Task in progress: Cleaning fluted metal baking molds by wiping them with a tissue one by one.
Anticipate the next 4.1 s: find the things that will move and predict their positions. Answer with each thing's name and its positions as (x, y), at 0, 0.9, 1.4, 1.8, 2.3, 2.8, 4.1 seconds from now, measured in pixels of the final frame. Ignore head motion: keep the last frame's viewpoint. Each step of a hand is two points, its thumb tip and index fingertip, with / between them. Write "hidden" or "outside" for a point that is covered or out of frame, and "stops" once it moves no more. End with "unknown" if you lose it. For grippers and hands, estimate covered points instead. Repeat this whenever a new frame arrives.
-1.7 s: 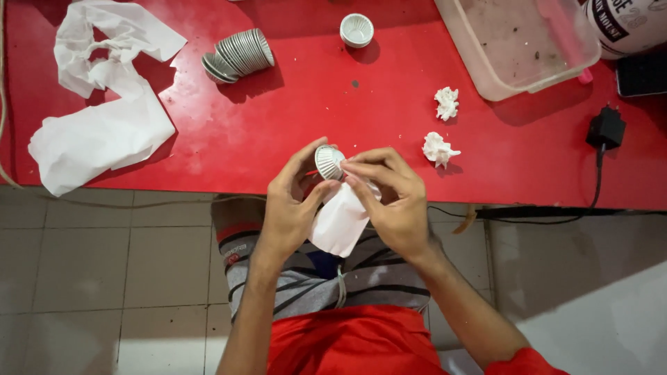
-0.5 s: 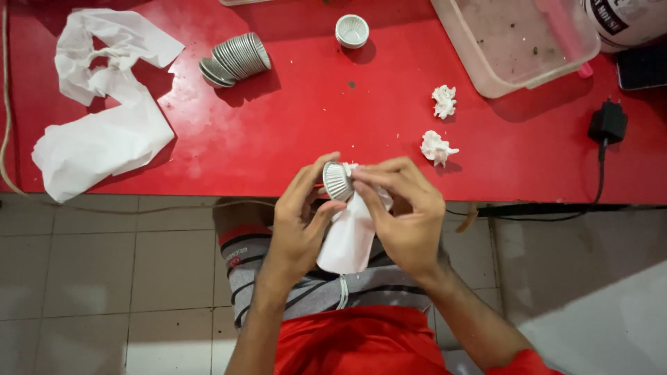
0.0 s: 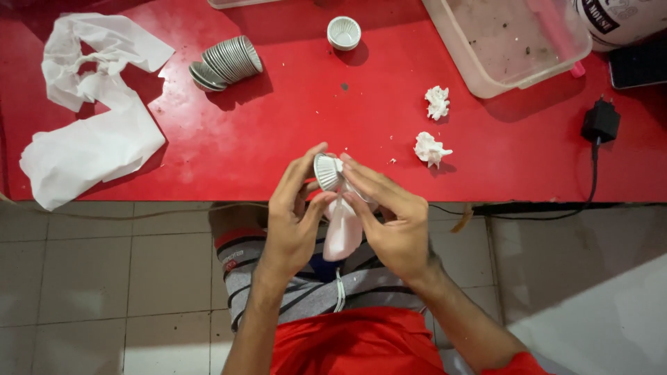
fluted metal baking mold: (327, 172) (326, 177) (324, 179) (327, 177) (332, 183) (331, 189) (326, 186)
white tissue: (344, 224) (355, 211) (353, 220) (353, 216) (360, 220) (360, 224) (359, 244)
left hand: (336, 190)/(322, 142) (334, 197)/(317, 151) (334, 198)/(317, 152) (335, 198)/(319, 151) (338, 205)/(321, 156) (342, 210)/(322, 158) (339, 211)/(314, 155)
right hand: (340, 191)/(339, 169) (344, 187)/(338, 178) (348, 183)/(335, 182) (351, 180)/(342, 181) (352, 183)/(348, 184) (348, 184)/(347, 186) (351, 196)/(345, 198)

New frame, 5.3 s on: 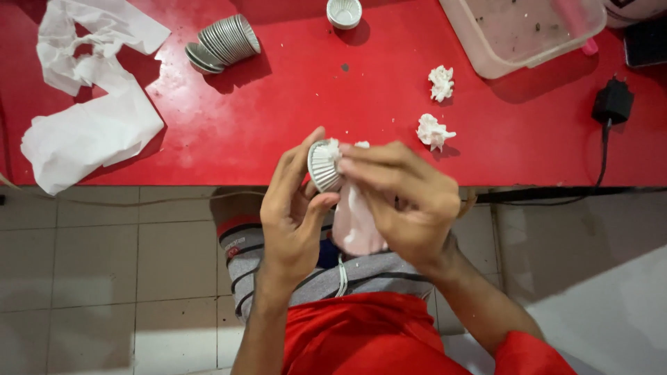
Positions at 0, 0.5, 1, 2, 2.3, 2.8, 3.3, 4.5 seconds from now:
fluted metal baking mold: (325, 166) (329, 169) (323, 171) (297, 162) (301, 166) (319, 176) (311, 175) (308, 180)
white tissue: (357, 216) (353, 233) (354, 217) (364, 217) (374, 221) (341, 228) (338, 248) (344, 245)
left hand: (334, 191)/(312, 133) (341, 190)/(323, 136) (336, 190)/(313, 140) (267, 160)/(314, 144) (269, 163)/(315, 140) (296, 168)/(336, 156) (281, 173)/(329, 164) (281, 179)/(318, 167)
right hand: (344, 166)/(336, 172) (342, 180)/(340, 182) (343, 169)/(344, 158) (362, 162)/(366, 155) (376, 162)/(380, 155) (318, 178)/(320, 167) (311, 204)/(306, 194) (323, 205)/(314, 195)

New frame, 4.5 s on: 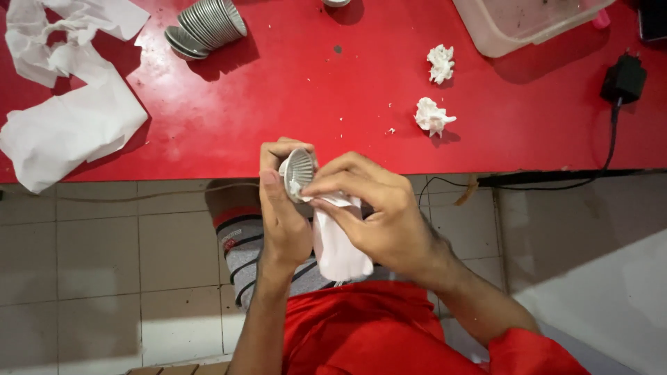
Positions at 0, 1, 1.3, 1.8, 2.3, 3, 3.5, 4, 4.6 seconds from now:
fluted metal baking mold: (298, 173) (295, 174) (291, 174) (300, 179) (298, 176) (292, 178) (300, 174) (256, 171) (294, 182)
white tissue: (338, 240) (328, 230) (332, 243) (342, 223) (338, 239) (331, 235) (334, 246) (356, 241) (327, 219)
left hand: (268, 172)/(309, 157) (266, 177)/(309, 157) (262, 177)/(304, 154) (270, 179)/(311, 157) (269, 177)/(310, 155) (261, 178)/(303, 155) (269, 175)/(312, 153) (220, 163)/(282, 154) (267, 179)/(307, 158)
right hand: (315, 198)/(305, 188) (310, 199)/(300, 191) (310, 207)/(302, 197) (314, 187)/(307, 177) (317, 195)/(306, 188) (307, 190)/(300, 182) (308, 198)/(303, 193) (337, 197)/(336, 189) (301, 188)/(298, 181)

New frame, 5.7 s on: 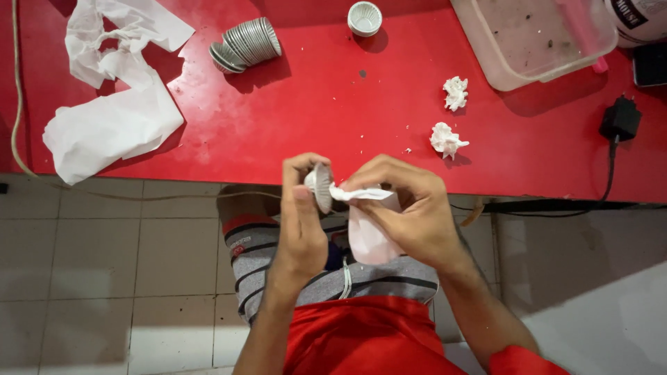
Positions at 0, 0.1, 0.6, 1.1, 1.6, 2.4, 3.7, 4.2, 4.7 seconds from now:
fluted metal baking mold: (320, 186) (332, 188) (329, 187) (320, 187) (330, 192) (321, 201) (320, 198) (311, 203) (285, 206)
white tissue: (370, 225) (360, 223) (360, 229) (370, 230) (356, 216) (352, 222) (344, 230) (337, 222) (319, 251)
left hand: (299, 190)/(331, 165) (309, 192)/(340, 164) (309, 190)/(339, 163) (302, 190)/(329, 163) (313, 196)/(337, 167) (301, 196)/(334, 173) (298, 197)/(332, 177) (288, 202)/(323, 176) (252, 215)/(294, 182)
right hand: (340, 200)/(338, 195) (334, 199)/(333, 193) (338, 202)/(334, 197) (341, 207)/(338, 197) (334, 192)/(333, 183) (332, 197)/(328, 194) (328, 222)/(315, 206) (319, 207)/(317, 199) (300, 226)/(292, 223)

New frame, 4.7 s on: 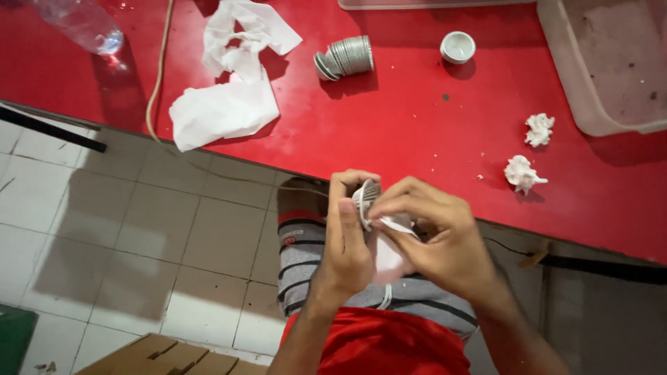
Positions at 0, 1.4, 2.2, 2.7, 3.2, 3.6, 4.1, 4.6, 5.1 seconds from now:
fluted metal baking mold: (366, 201) (330, 208) (337, 213) (327, 225) (325, 234) (327, 234) (322, 230) (321, 220) (320, 228)
white tissue: (391, 248) (363, 255) (377, 259) (368, 255) (351, 251) (365, 243) (356, 257) (360, 260) (367, 250)
left hand: (339, 202)/(375, 182) (306, 206)/(342, 184) (310, 211)/(346, 186) (305, 226)/(336, 193) (299, 240)/(334, 200) (302, 234)/(338, 203) (299, 235)/(333, 202) stops
right hand: (376, 222)/(372, 217) (345, 231)/(334, 227) (355, 235)/(341, 230) (357, 228)/(345, 222) (331, 229)/(321, 224) (343, 224)/(333, 223) (344, 249)/(335, 245) (350, 251)/(342, 252) (357, 230)/(344, 227)

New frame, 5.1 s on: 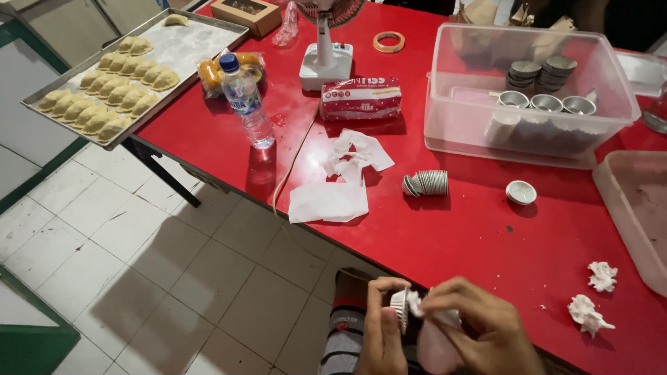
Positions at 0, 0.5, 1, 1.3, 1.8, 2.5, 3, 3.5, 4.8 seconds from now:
fluted metal baking mold: (400, 308) (414, 315) (420, 316) (423, 317) (427, 313) (440, 312) (445, 312) (445, 308) (448, 305)
white tissue: (437, 340) (441, 342) (441, 348) (445, 354) (442, 353) (455, 351) (455, 347) (468, 351) (495, 340)
left hand: (389, 304)/(411, 287) (403, 312)/(423, 294) (405, 314)/(428, 296) (406, 312)/(431, 296) (415, 314)/(436, 299) (444, 320)/(448, 295) (455, 323)/(450, 291) (456, 316)/(448, 284) (461, 321)/(450, 284)
right hand: (428, 319)/(419, 313) (435, 311)/(428, 305) (433, 321)/(426, 294) (431, 331)/(428, 305) (430, 329)/(437, 318) (443, 322)/(442, 314) (449, 326)/(446, 312) (447, 326)/(443, 316) (469, 316)/(466, 312)

